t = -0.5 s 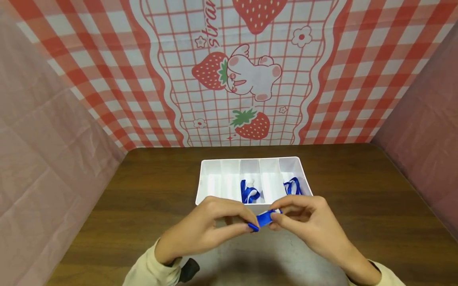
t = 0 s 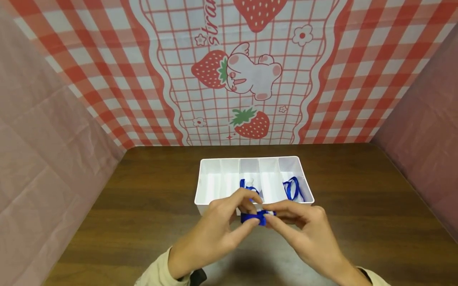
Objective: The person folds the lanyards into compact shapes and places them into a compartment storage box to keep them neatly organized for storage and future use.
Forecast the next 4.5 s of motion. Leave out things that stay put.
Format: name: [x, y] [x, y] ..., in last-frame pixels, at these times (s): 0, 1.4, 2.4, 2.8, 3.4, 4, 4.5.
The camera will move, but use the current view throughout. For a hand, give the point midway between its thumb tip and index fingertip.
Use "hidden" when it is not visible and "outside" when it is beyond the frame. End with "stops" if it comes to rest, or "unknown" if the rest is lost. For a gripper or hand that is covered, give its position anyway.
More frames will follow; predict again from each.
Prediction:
blue lanyard: [258, 218] [265, 212] [264, 205] [253, 208] [221, 187] [209, 187] [205, 197]
left hand: [265, 211] [265, 213] [224, 207] [215, 211] [213, 214] stops
right hand: [269, 214] [277, 208] [275, 206] [264, 207] [231, 185] [214, 184] [214, 194]

